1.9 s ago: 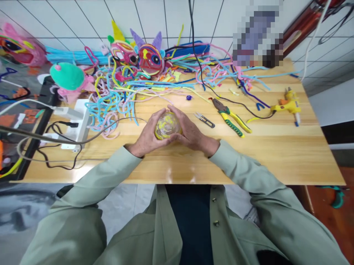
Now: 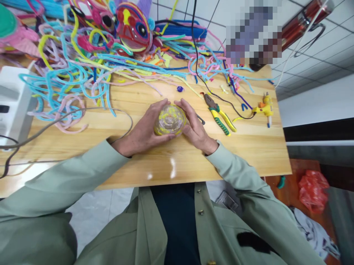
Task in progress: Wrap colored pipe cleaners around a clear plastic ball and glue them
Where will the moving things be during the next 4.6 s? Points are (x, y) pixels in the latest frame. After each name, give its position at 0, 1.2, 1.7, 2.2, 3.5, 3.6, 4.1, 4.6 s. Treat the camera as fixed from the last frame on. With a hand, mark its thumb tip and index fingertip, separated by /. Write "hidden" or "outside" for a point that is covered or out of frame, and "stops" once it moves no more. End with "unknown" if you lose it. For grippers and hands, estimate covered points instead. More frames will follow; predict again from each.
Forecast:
clear plastic ball wrapped in pipe cleaners: (170, 121) (172, 122) (170, 121) (171, 123) (177, 125) (175, 126) (168, 125) (167, 120)
left hand: (175, 137)/(171, 100) (176, 141)/(170, 99) (172, 143)/(164, 99) (174, 143)/(163, 101) (173, 154)/(169, 105) (174, 154)/(171, 107) (171, 147)/(167, 107) (167, 136)/(169, 103)
right hand: (179, 131)/(177, 98) (174, 139)/(177, 101) (174, 139)/(175, 103) (187, 134)/(189, 97) (185, 126)/(178, 108) (179, 126)/(177, 109) (174, 137)/(174, 110) (178, 127)/(172, 109)

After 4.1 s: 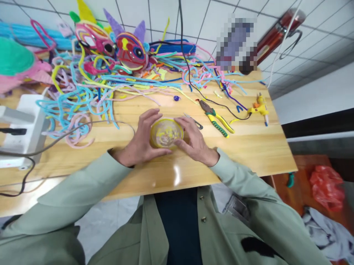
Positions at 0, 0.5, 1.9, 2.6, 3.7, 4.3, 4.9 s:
left hand: (172, 153)/(165, 116) (167, 143)/(167, 113) (172, 137)/(171, 118) (172, 139)/(171, 119) (174, 141)/(172, 120) (175, 141)/(172, 117) (178, 144)/(176, 118)
right hand: (173, 144)/(172, 119) (176, 134)/(170, 118) (175, 137)/(176, 128) (173, 140)/(174, 129) (177, 137)/(177, 131) (177, 137)/(177, 125) (181, 133)/(181, 124)

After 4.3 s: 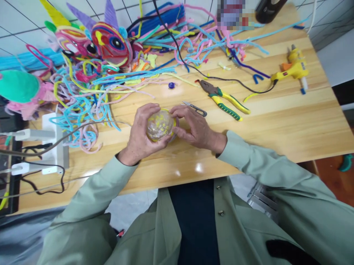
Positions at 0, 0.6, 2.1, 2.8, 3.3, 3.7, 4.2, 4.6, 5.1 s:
left hand: (172, 136)/(162, 110) (176, 139)/(167, 111) (177, 147)/(158, 111) (172, 144)/(165, 109) (178, 149)/(161, 105) (174, 142)/(163, 108) (166, 141)/(161, 108) (150, 131)/(155, 108) (152, 133)/(154, 109)
right hand: (172, 132)/(170, 118) (177, 127)/(174, 116) (168, 149)/(164, 110) (170, 139)/(166, 105) (178, 134)/(175, 100) (178, 133)/(177, 101) (172, 138)/(169, 105) (174, 129)/(169, 101) (170, 143)/(164, 106)

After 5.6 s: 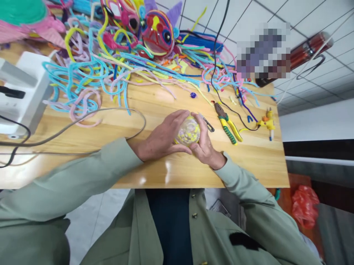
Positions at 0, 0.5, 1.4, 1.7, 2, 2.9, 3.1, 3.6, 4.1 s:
clear plastic ball wrapped in pipe cleaners: (187, 130) (186, 129) (185, 127) (186, 127) (186, 128) (184, 124) (183, 126) (187, 126) (185, 128)
left hand: (190, 157)/(193, 111) (183, 140)/(191, 109) (187, 147)/(190, 110) (183, 139)/(192, 112) (190, 152)/(190, 111) (182, 140)/(184, 106) (184, 140)/(187, 110) (185, 140)/(189, 113) (185, 147)/(189, 114)
right hand: (191, 149)/(197, 114) (196, 140)/(195, 113) (186, 144)/(192, 114) (190, 141)/(191, 107) (187, 142)/(187, 109) (191, 136)/(190, 106) (188, 138)/(188, 107) (191, 141)/(192, 110) (189, 142)/(190, 111)

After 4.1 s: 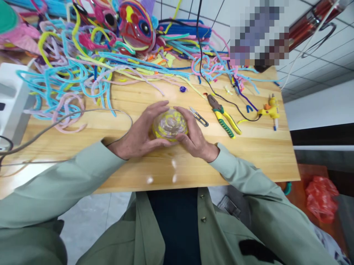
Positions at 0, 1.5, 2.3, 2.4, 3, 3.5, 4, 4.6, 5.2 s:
clear plastic ball wrapped in pipe cleaners: (170, 125) (171, 125) (171, 124) (170, 120) (167, 117) (168, 121) stops
left hand: (171, 146)/(171, 109) (159, 128)/(167, 108) (166, 139)/(167, 106) (162, 130)/(163, 103) (165, 131)/(159, 99) (166, 133)/(164, 102) (169, 144)/(161, 100) (170, 142)/(166, 105) (169, 139)/(160, 102)

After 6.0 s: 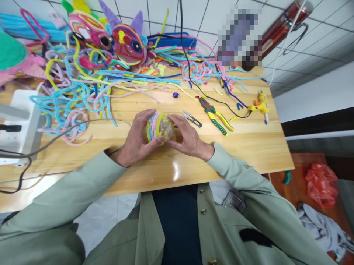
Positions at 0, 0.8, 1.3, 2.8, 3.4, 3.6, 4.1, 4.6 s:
light pink pipe cleaner: (135, 91) (135, 91) (131, 94) (174, 109) (178, 114) (181, 117) (189, 123) (193, 140)
left hand: (164, 139)/(157, 111) (166, 142)/(158, 115) (170, 142)/(163, 115) (154, 62)/(151, 88) (150, 56)/(149, 82) (149, 57)/(149, 85) (159, 77)/(150, 97) (177, 86)/(171, 104)
right hand: (164, 144)/(165, 116) (182, 116)/(187, 120) (152, 97)/(154, 97) (191, 133)/(190, 136) (202, 143)/(201, 144) (206, 145)/(205, 146) (218, 148)/(214, 147) (178, 117)/(168, 126)

